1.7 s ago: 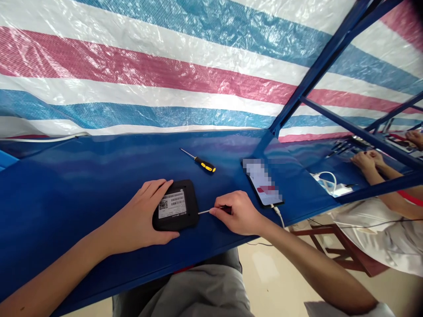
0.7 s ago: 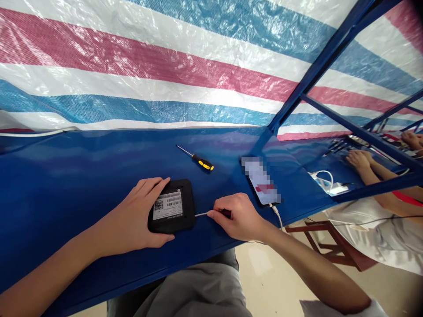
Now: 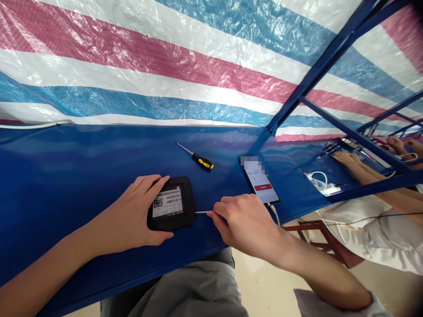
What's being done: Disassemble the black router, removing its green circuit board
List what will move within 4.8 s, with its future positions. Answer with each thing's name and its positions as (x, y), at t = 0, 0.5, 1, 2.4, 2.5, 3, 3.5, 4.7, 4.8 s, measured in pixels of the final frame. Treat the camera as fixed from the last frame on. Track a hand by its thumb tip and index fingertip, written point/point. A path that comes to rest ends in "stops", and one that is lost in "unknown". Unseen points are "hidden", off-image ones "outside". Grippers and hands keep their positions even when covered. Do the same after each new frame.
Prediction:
right hand: (213, 212)/(221, 224) (218, 217)/(225, 229) (224, 221)/(227, 232) (217, 207)/(225, 215) (217, 207)/(226, 215) (214, 207)/(230, 216) (209, 210)/(224, 221) stops

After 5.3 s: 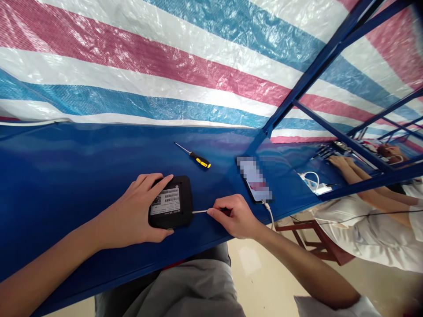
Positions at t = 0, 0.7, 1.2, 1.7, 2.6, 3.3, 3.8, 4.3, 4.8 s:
right hand: (206, 209)/(222, 221) (218, 204)/(232, 218) (212, 204)/(222, 212) (213, 204)/(220, 212) (208, 204)/(217, 212) (202, 208)/(218, 220) stops

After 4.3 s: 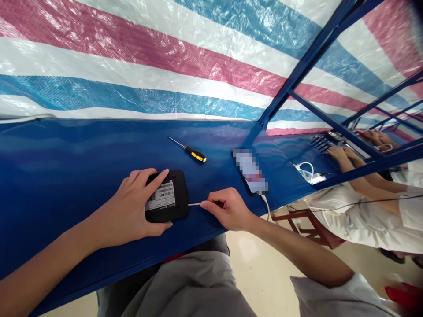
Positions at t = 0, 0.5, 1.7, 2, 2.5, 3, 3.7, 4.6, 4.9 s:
black router with white label: (166, 196) (167, 197) (161, 193) (158, 191) (148, 195) (149, 191) (157, 200) (157, 205) (156, 208)
small clear-handled screwdriver: (203, 203) (204, 204) (231, 195) (217, 179) (180, 161) (176, 166) stops
black and yellow screwdriver: (189, 151) (189, 151) (189, 151) (189, 151) (189, 151) (190, 146) (184, 145) (140, 129) (144, 127)
left hand: (169, 219)/(167, 171) (169, 219)/(167, 171) (166, 217)/(161, 168) (163, 209)/(145, 168) (137, 224)/(145, 164) (151, 218)/(129, 186) (144, 227)/(145, 175) (147, 234)/(142, 177) (142, 234)/(142, 178)
right hand: (200, 201)/(216, 214) (202, 204)/(215, 214) (230, 196)/(240, 212) (221, 184)/(215, 184) (181, 162)/(183, 162) (194, 148)/(193, 150) (178, 146)/(188, 139) (166, 159)/(138, 141) (175, 162)/(142, 135)

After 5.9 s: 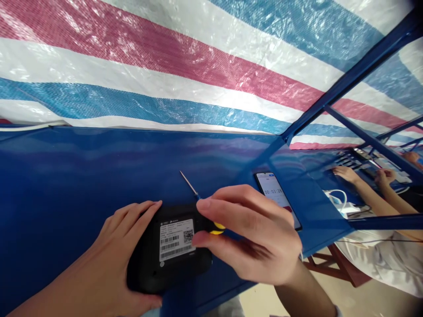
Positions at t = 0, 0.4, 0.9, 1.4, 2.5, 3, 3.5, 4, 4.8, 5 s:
left hand: (148, 282)/(162, 207) (149, 277)/(162, 208) (151, 272)/(163, 208) (153, 269)/(162, 207) (154, 267)/(162, 208) (153, 269)/(162, 209) (152, 268)/(161, 207) (151, 266)/(161, 207) (155, 262)/(160, 206) (155, 261)/(160, 207)
right hand: (195, 234)/(197, 215) (188, 232)/(184, 226) (200, 235)/(168, 243) (203, 232)/(169, 227) (181, 241)/(174, 224) (208, 238)/(163, 244) (188, 251)/(186, 234) (199, 231)/(184, 231) (198, 227)/(175, 221) (190, 222)/(173, 218)

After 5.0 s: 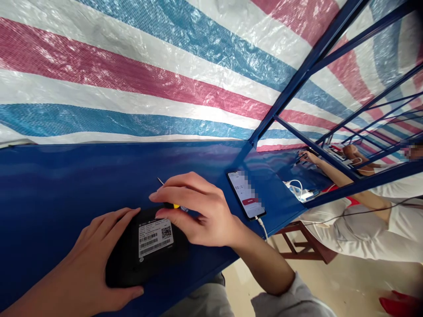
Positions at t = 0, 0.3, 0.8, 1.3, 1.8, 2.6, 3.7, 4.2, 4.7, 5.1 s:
black and yellow screwdriver: (176, 207) (178, 214) (167, 207) (179, 200) (177, 205) (176, 198) (177, 193) (172, 202) (172, 212) (178, 207)
left hand: (136, 269)/(139, 213) (136, 267)/(139, 212) (132, 275)/(140, 213) (129, 280)/(139, 213) (127, 285)/(138, 213) (128, 283)/(139, 217) (130, 281)/(140, 215) (131, 281)/(139, 216) (135, 276)/(137, 215) (136, 273)/(138, 215)
right hand: (161, 209)/(146, 206) (157, 214)/(144, 213) (159, 218)/(143, 198) (180, 212)/(156, 185) (176, 209)/(154, 196) (168, 206)/(160, 197) (169, 203)/(160, 191) (162, 212)/(156, 205) (174, 216)/(156, 215) (157, 215)/(152, 202)

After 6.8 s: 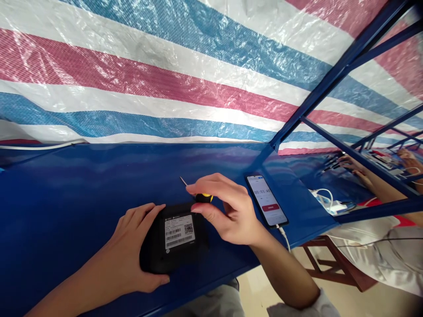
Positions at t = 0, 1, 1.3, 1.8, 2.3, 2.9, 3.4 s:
black and yellow screwdriver: (203, 198) (202, 202) (204, 203) (203, 202) (201, 201) (203, 206) (201, 210)
left hand: (161, 266)/(164, 209) (163, 267)/(165, 208) (164, 267)/(166, 208) (165, 272)/(163, 204) (166, 277)/(164, 204) (166, 276)/(163, 205) (162, 270)/(163, 205)
right hand: (192, 209)/(188, 198) (201, 207)/(188, 204) (191, 209)/(190, 207) (194, 208)/(189, 202) (188, 210)/(186, 198) (204, 209)/(188, 208) (196, 218)/(176, 213)

